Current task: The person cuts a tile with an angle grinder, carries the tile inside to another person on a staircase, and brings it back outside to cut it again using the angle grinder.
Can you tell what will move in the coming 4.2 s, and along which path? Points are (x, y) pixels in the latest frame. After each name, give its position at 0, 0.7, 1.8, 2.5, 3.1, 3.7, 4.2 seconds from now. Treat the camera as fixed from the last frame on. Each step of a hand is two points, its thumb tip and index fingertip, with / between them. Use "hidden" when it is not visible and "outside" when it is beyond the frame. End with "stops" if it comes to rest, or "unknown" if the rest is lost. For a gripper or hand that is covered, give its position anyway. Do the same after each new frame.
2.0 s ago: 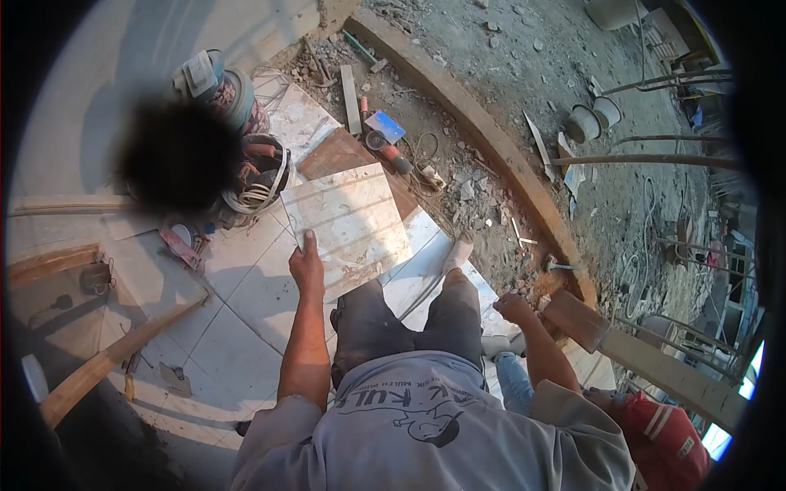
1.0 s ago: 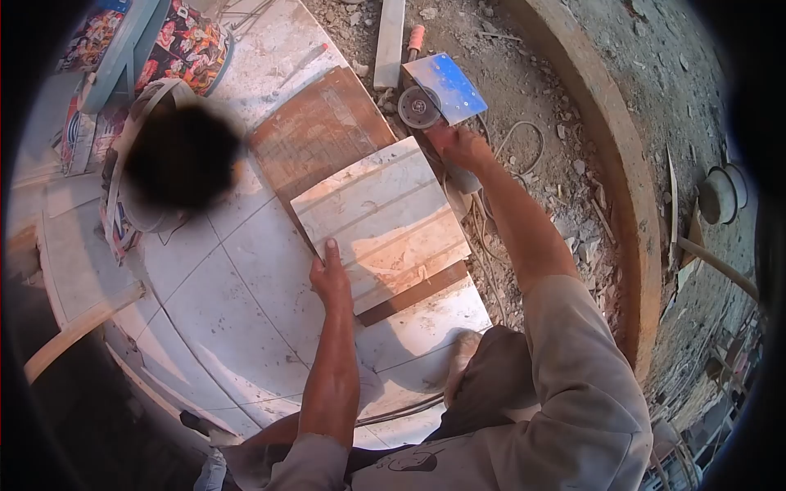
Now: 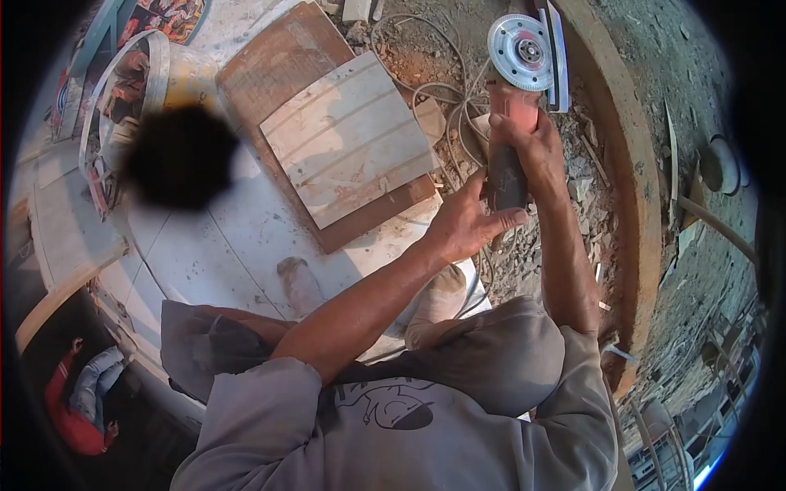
angle grinder with blue guard: (518, 108) outside (495, 451) (379, 439) (356, 278) (254, 235) (365, 228)
left hand: (523, 215)/(489, 172) (525, 266)/(495, 195) (536, 281)/(530, 190) (524, 279)/(503, 221) (360, 170)/(304, 138) stops
right hand: (493, 123)/(509, 113) (533, 165)/(532, 153) (602, 201)/(550, 162) (525, 191)/(540, 169) (485, 223)/(502, 197) (468, 177)/(488, 148) (481, 236)/(494, 212)

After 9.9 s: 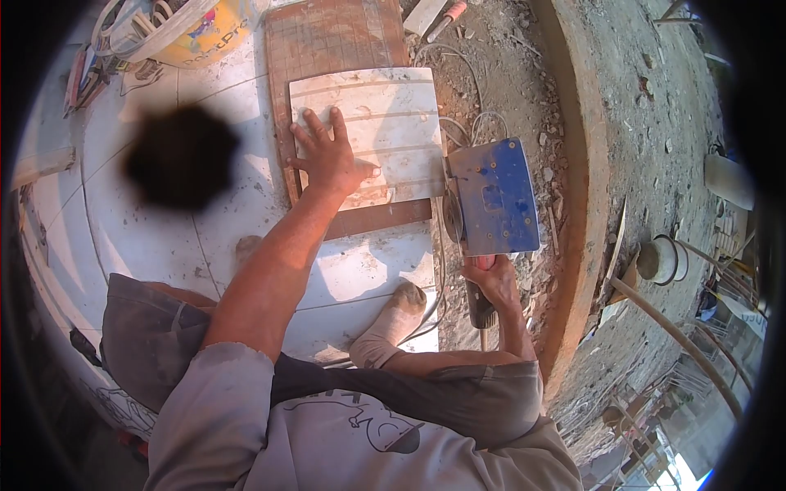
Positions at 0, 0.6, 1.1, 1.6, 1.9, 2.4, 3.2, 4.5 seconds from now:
angle grinder with blue guard: (485, 231) (483, 230) (484, 227) (484, 224) (485, 223) (484, 219) (485, 217) (485, 208)
right hand: (465, 269)/(482, 251) (462, 269)/(481, 250) (463, 266)/(481, 245) (462, 264)/(483, 244) (462, 260)/(481, 240) (462, 258)/(480, 237) (465, 256)/(481, 236) (465, 246)/(480, 227)

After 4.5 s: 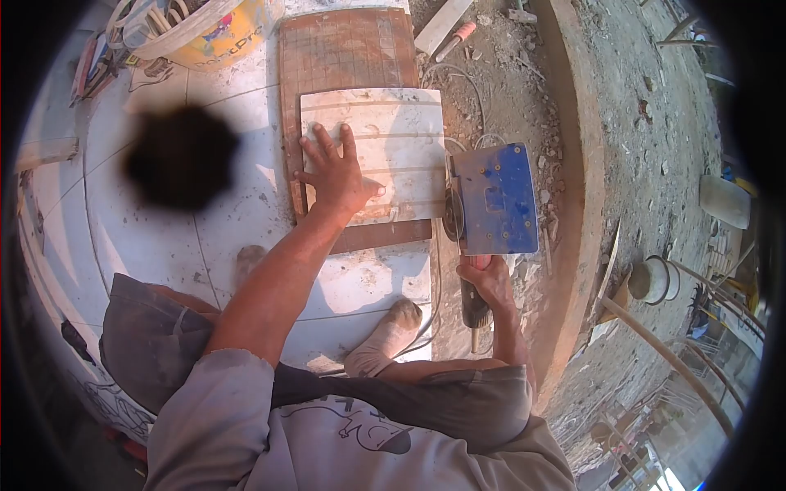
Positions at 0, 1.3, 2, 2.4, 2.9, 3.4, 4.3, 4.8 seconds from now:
angle grinder with blue guard: (483, 231) (483, 221) (485, 213) (484, 209) (484, 206) (483, 206) (482, 199) (482, 195)
right hand: (462, 267)/(477, 248) (462, 258)/(477, 241) (462, 250)/(477, 231) (462, 246)/(481, 222) (461, 242)/(477, 225) (462, 243)/(477, 226) (461, 235)/(477, 218) (460, 231)/(476, 215)

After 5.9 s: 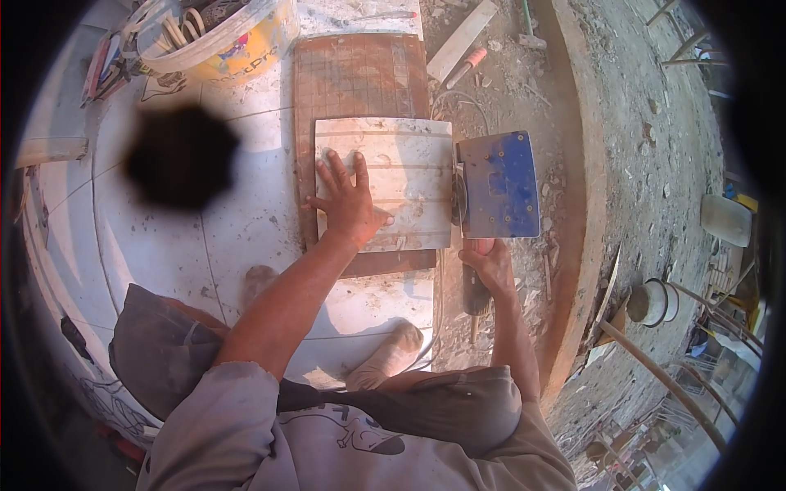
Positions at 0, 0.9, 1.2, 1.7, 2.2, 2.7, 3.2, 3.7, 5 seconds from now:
angle grinder with blue guard: (486, 217) (487, 215) (488, 212) (489, 206) (488, 202) (488, 198) (488, 194) (490, 190) (491, 182)
right hand: (465, 252)/(480, 236) (467, 249)/(482, 237) (467, 246)/(483, 231) (468, 239)/(483, 223) (467, 237)/(482, 218) (467, 233)/(482, 217) (467, 229)/(482, 211) (468, 223)/(483, 206) (468, 215)/(481, 198)

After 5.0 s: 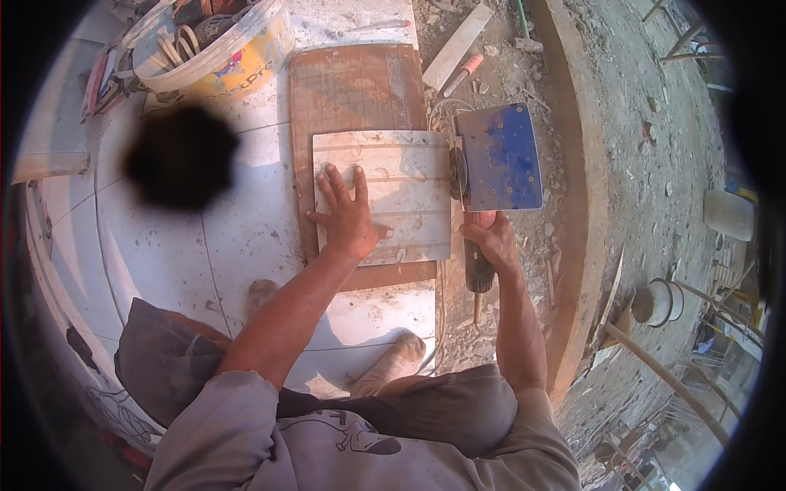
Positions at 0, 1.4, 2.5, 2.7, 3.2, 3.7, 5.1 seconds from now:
angle grinder with blue guard: (489, 193) (487, 183) (485, 175) (485, 170) (485, 182) (488, 198) (488, 191)
right hand: (466, 227)/(480, 208) (464, 219)/(479, 203) (464, 207)/(478, 192) (464, 204)/(478, 190) (465, 218)/(479, 201) (467, 235)/(478, 217) (468, 229)/(478, 213)

